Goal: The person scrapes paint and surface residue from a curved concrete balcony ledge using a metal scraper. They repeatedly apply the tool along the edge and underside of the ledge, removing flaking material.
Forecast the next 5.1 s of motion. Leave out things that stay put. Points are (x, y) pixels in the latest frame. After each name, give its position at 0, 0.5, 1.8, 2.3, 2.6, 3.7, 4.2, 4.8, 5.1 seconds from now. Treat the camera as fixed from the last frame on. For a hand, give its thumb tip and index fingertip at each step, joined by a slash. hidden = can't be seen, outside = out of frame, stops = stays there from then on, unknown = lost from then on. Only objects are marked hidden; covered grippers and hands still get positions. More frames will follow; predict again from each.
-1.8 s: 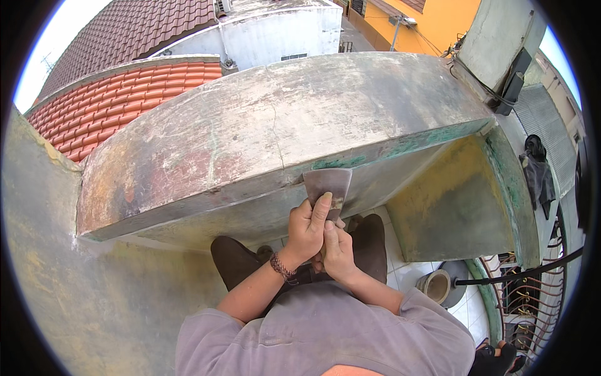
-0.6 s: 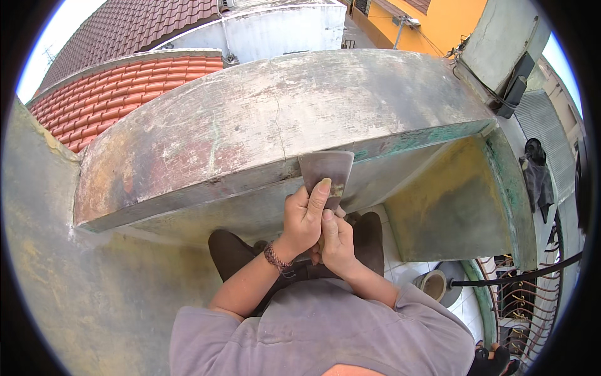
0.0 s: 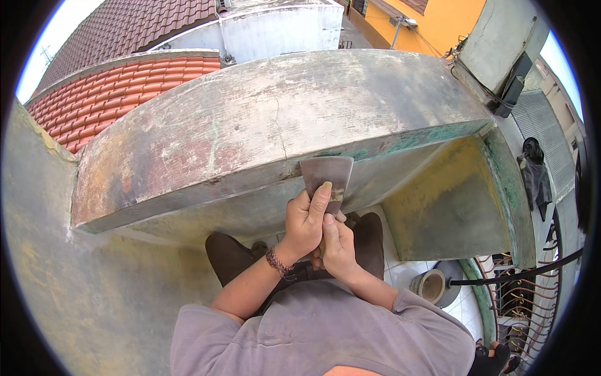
metal scraper with wooden handle: (326, 192) (326, 195) (325, 192) (326, 196) (329, 195) (326, 195) (328, 191) (323, 238) (326, 240)
left hand: (323, 188)/(334, 195) (324, 189)/(335, 199) (322, 187)/(334, 196) (323, 190)/(334, 200) (326, 188)/(337, 198) (322, 191)/(333, 201) (323, 191)/(333, 201) (317, 227)/(324, 237) (296, 220)/(301, 225)
right hand: (330, 217)/(313, 236) (329, 219)/(313, 238) (327, 219)/(311, 239) (329, 222)/(312, 240) (332, 220)/(314, 238) (327, 223)/(312, 243) (328, 222)/(311, 240) (326, 249)/(320, 256) (334, 258)/(329, 253)

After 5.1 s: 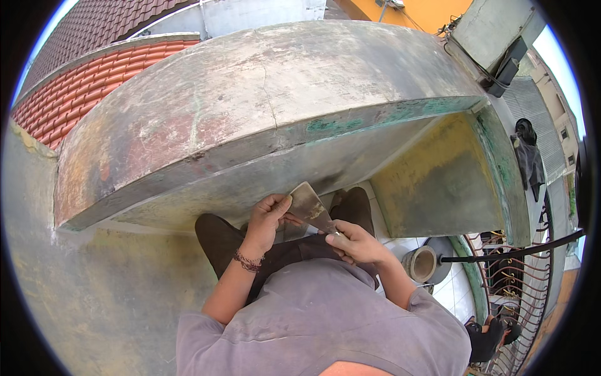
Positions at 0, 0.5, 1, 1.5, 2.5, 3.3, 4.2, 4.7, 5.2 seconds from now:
metal scraper with wooden handle: (319, 217) (321, 211) (361, 199) (371, 147) (380, 145) (370, 151) (370, 155) (360, 153) (379, 157)
left hand: (287, 198)/(292, 203) (275, 199)/(278, 206) (296, 204)/(299, 221) (222, 151)/(211, 154) (216, 92)/(189, 75) stops
right hand: (328, 237)/(322, 232) (346, 232)/(340, 208) (374, 217)/(370, 182) (500, 201)/(436, 190) (494, 218)/(444, 201) (475, 240)/(427, 212) (470, 220)/(420, 203) (457, 233)/(410, 211) (468, 246)/(426, 219)

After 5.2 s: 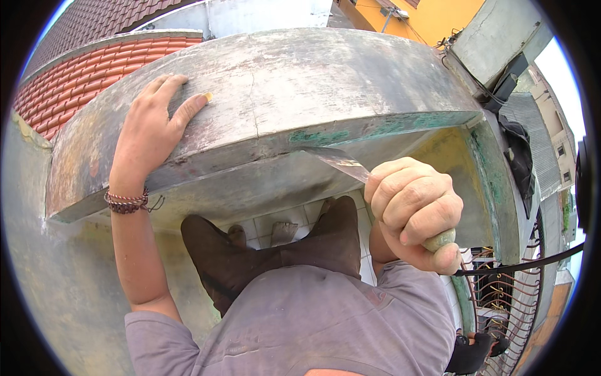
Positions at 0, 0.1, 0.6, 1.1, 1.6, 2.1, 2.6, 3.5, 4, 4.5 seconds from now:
metal scraper with wooden handle: (360, 174) (353, 173) (342, 172) (352, 174) (352, 172) (353, 170) (349, 169) (332, 171) (338, 172) (332, 174)
right hand: (447, 270)/(404, 240) (434, 263)/(390, 235) (431, 266)/(390, 239) (435, 283)/(393, 244) (432, 276)/(390, 238) (435, 268)/(394, 234) (447, 250)/(398, 223) (425, 271)/(377, 236) (423, 273)/(378, 239) (418, 278)/(373, 241)

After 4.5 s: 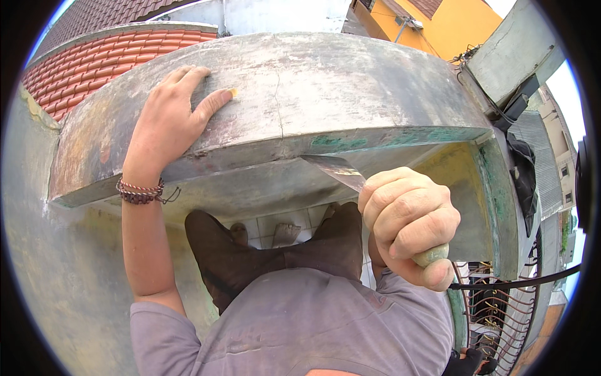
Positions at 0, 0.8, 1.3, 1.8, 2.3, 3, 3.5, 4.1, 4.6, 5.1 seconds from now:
metal scraper with wooden handle: (355, 181) (352, 183) (367, 184) (351, 182) (345, 184) (371, 182) (347, 186) (342, 188) (328, 187) (326, 190)
right hand: (430, 285)/(389, 248) (428, 280)/(389, 246) (429, 281)/(389, 245) (416, 292)/(378, 253) (399, 304)/(369, 264) (440, 283)/(399, 247) (401, 296)/(373, 257) (384, 305)/(359, 261) (390, 313)/(359, 268) (415, 301)/(368, 263)

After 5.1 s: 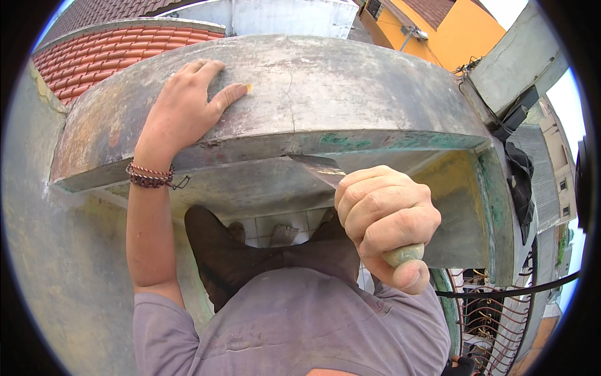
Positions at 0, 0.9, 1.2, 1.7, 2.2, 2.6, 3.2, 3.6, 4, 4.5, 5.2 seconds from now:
metal scraper with wooden handle: (334, 179) (368, 179) (365, 176) (371, 180) (376, 180) (375, 181) (383, 181) (385, 185) (385, 181) (384, 181) (380, 181)
right hand: (417, 287)/(372, 251) (432, 292)/(400, 254) (417, 285)/(389, 243) (425, 294)/(393, 255) (421, 287)/(392, 248) (424, 289)/(392, 253) (438, 282)/(404, 252) (437, 279)/(403, 249) (442, 267)/(404, 241) (426, 264)/(391, 234) (411, 283)/(383, 248)

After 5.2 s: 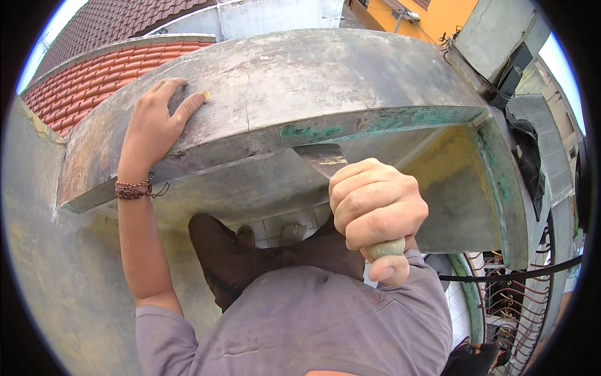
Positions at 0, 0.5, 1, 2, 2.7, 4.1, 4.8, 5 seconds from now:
metal scraper with wooden handle: (332, 168) (335, 170) (322, 175) (361, 224) (377, 219) (345, 170) (351, 172) (340, 174)
left hand: (201, 96)/(181, 83) (200, 97)/(180, 85) (202, 98)/(181, 84) (324, 245)/(315, 243) (362, 253)/(335, 216) (374, 218)/(333, 157) (363, 221)/(334, 163) (358, 219)/(325, 164)
right hand: (377, 280)/(349, 241) (388, 291)/(357, 247) (374, 297)/(345, 252) (375, 213)/(370, 217) (405, 212)/(392, 199) (371, 197)/(370, 176) (369, 195)/(369, 179) (360, 197)/(360, 178)

